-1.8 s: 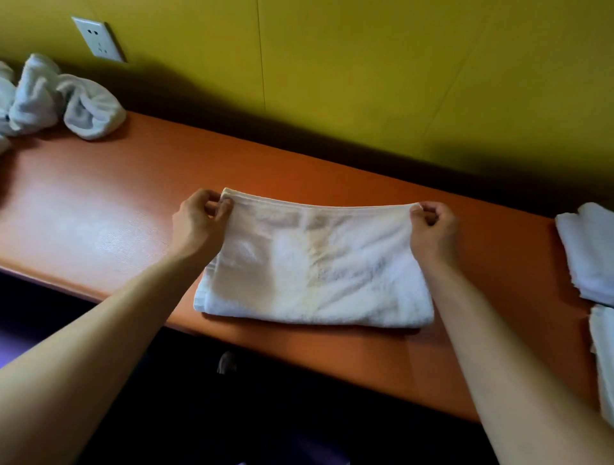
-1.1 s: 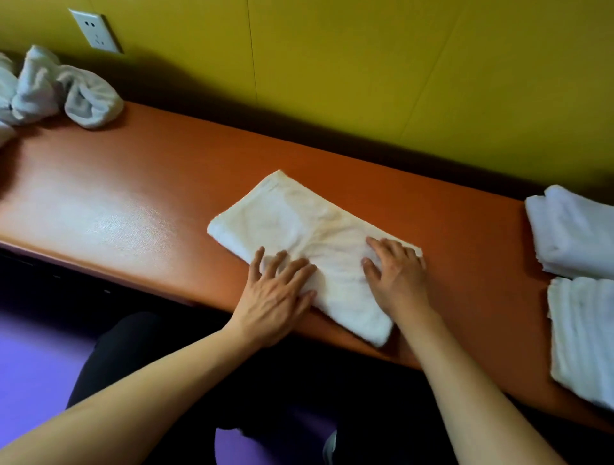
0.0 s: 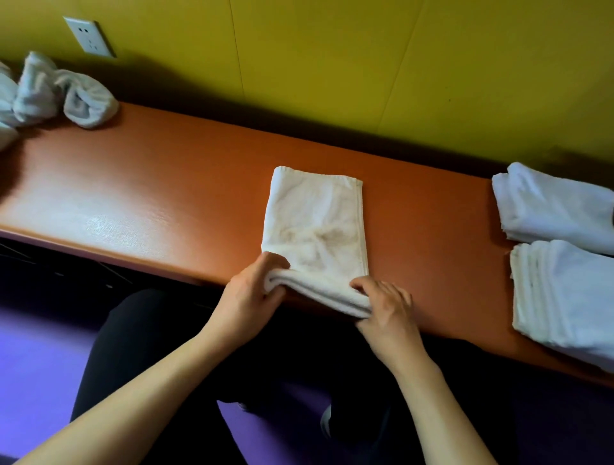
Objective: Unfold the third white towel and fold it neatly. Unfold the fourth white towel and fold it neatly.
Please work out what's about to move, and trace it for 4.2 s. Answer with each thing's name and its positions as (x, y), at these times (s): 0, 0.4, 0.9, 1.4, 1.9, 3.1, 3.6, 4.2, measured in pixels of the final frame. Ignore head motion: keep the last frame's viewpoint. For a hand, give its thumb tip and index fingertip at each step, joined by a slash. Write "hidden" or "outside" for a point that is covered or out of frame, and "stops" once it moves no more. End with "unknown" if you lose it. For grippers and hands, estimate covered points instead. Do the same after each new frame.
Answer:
white towel with faint stain: (315, 240) (306, 271) (302, 252) (300, 259) (330, 257) (505, 281) (514, 281) (552, 280)
left hand: (280, 286)/(285, 267) (259, 238)/(254, 225) (255, 252)/(244, 214) (253, 255)/(242, 244) (310, 259)/(313, 224) (576, 288)/(571, 258) (570, 295)/(564, 272) (533, 307)/(532, 280)
right hand: (360, 320)/(350, 287) (343, 281)/(345, 271) (340, 220)/(350, 226) (344, 257)/(350, 273) (409, 260)/(404, 261) outside outside (590, 315)/(599, 290)

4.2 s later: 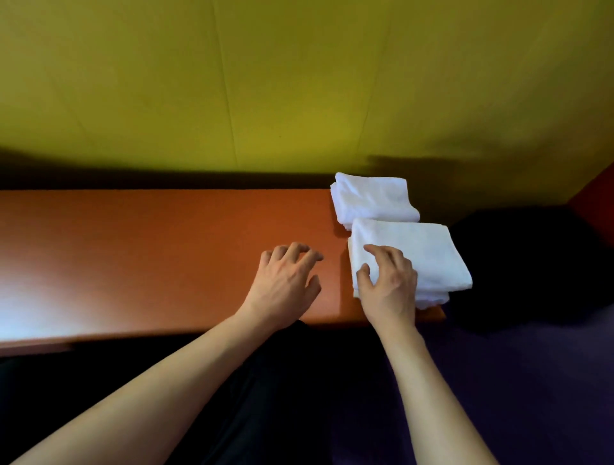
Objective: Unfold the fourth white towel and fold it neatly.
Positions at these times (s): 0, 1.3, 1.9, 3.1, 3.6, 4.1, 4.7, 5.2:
white towel with blue tag: outside outside outside (54, 273) (106, 261) (127, 281) (144, 281) (148, 274)
left hand: (317, 274)/(319, 255) outside outside outside outside outside (89, 318)/(96, 288) (71, 296)/(67, 286)
right hand: (365, 269)/(367, 249) outside outside (38, 292)/(22, 253) (169, 212)/(165, 198) (174, 304)/(171, 277) (197, 289)/(194, 263) (225, 253)/(226, 248)

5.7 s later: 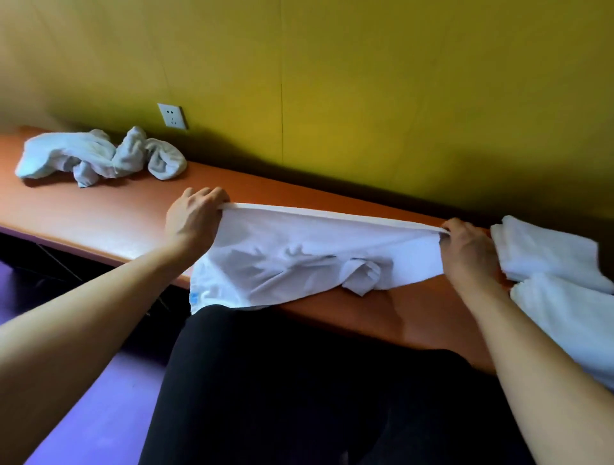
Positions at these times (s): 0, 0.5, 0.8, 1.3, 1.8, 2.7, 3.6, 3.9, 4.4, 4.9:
white towel with blue tag: (317, 254) (338, 267) (325, 265) (323, 261) (325, 264) (331, 263) (330, 252) (333, 248) (346, 255) (319, 244)
left hand: (215, 208)/(223, 203) (107, 132)/(117, 124) (117, 115)/(127, 104) (210, 171)/(209, 169) (250, 176)/(249, 176) (285, 215)/(280, 200) (421, 337)/(424, 335) (414, 315)/(418, 303) (414, 302)/(407, 302) (288, 274)/(289, 272)
right hand: (451, 237)/(448, 229) (596, 204)/(589, 192) (581, 175)/(572, 164) (454, 201)/(453, 199) (425, 205)/(424, 203) (399, 224)/(403, 214) (423, 221)/(434, 221) (432, 219)/(431, 222) (461, 196)/(463, 195) (354, 159)/(351, 160)

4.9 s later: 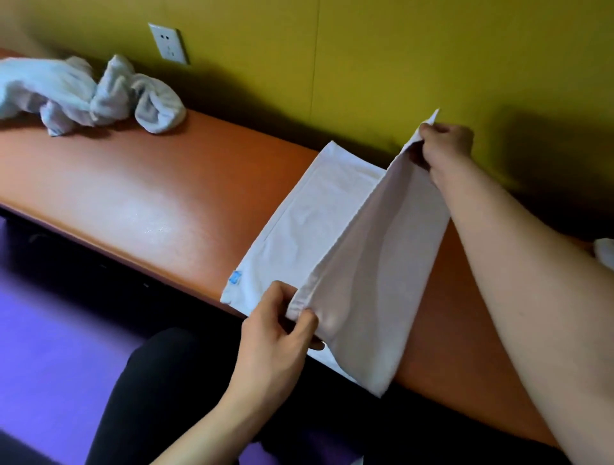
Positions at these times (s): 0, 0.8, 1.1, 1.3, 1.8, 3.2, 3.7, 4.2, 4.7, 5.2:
white towel with blue tag: (355, 259) (325, 259) (333, 260) (338, 260) (357, 270) (373, 289) (375, 286) (378, 289) (386, 312) (393, 330)
left hand: (307, 315)/(308, 315) (234, 288)/(218, 285) (236, 292)/(225, 298) (253, 301)/(232, 298) (263, 311)/(248, 321) (300, 213)/(291, 237) (324, 243)/(323, 223) (335, 287)/(338, 260) (357, 413)/(388, 370) (347, 389)/(366, 376)
right hand: (418, 127)/(413, 129) (367, 232)/(367, 221) (328, 383)/(338, 324) (354, 382)/(346, 328) (422, 394)/(401, 360) (467, 242)/(464, 245) (443, 257)/(447, 243) (413, 307)/(419, 280) (438, 358)/(434, 350) (414, 433)/(422, 370)

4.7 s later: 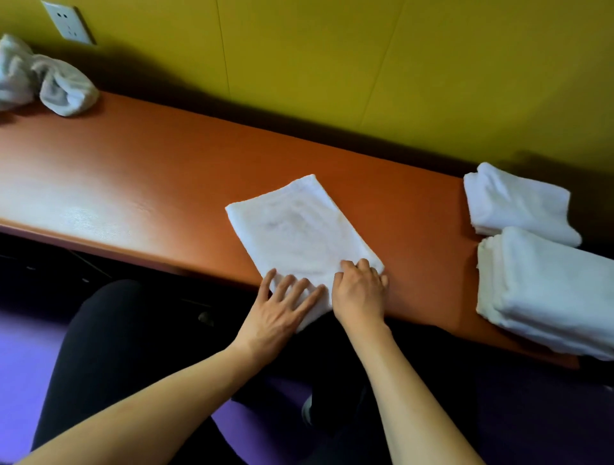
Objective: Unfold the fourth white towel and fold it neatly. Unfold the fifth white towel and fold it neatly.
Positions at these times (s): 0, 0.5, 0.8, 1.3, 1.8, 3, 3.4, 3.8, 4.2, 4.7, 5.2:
white towel with blue tag: (302, 244) (303, 249) (301, 251) (303, 255) (304, 258) (383, 225) (474, 201) (488, 212) (484, 207) (507, 202) (507, 202)
left hand: (286, 327)/(308, 290) (269, 301)/(283, 288) (251, 283)/(253, 283) (257, 223)/(241, 213) (264, 241)/(248, 222) (383, 202)/(369, 195) (501, 177)/(478, 164) (506, 180)/(494, 158) (509, 199)/(510, 180) (478, 199)/(482, 175) (364, 198)/(363, 172)
right hand: (344, 272)/(344, 270) (327, 326)/(331, 282) (354, 297)/(353, 284) (349, 237)/(359, 251) (347, 237)/(355, 238) (500, 210)/(490, 211) (586, 188)/(575, 194) (582, 202)/(583, 208) (553, 204)/(552, 202) (521, 198)/(522, 177) (413, 188)/(412, 160)

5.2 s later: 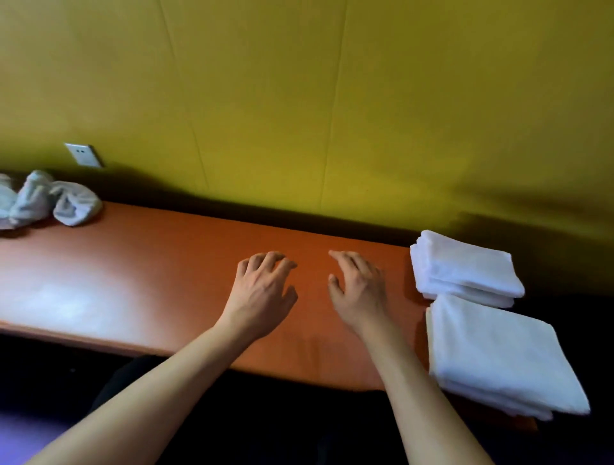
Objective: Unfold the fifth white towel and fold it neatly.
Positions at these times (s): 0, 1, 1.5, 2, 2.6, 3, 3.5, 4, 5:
white towel with small dark mark: (56, 200) (56, 200) (53, 200) (87, 220) (138, 257) (166, 276) (140, 299) (120, 298) (211, 230)
left hand: (292, 288)/(292, 266) (105, 271)/(103, 255) (96, 226)/(95, 215) (134, 258)/(127, 245) (163, 304)/(175, 292) (162, 252)/(163, 242) (166, 224)/(164, 220) (143, 216)/(145, 211) (39, 149)/(38, 147)
right hand: (333, 275)/(333, 252) (147, 256)/(145, 239) (146, 251)/(153, 232) (153, 255)/(157, 237) (195, 304)/(202, 275) (194, 260)/(194, 260) (153, 266)/(165, 244) (157, 258)/(146, 233) (351, 222)/(361, 215)

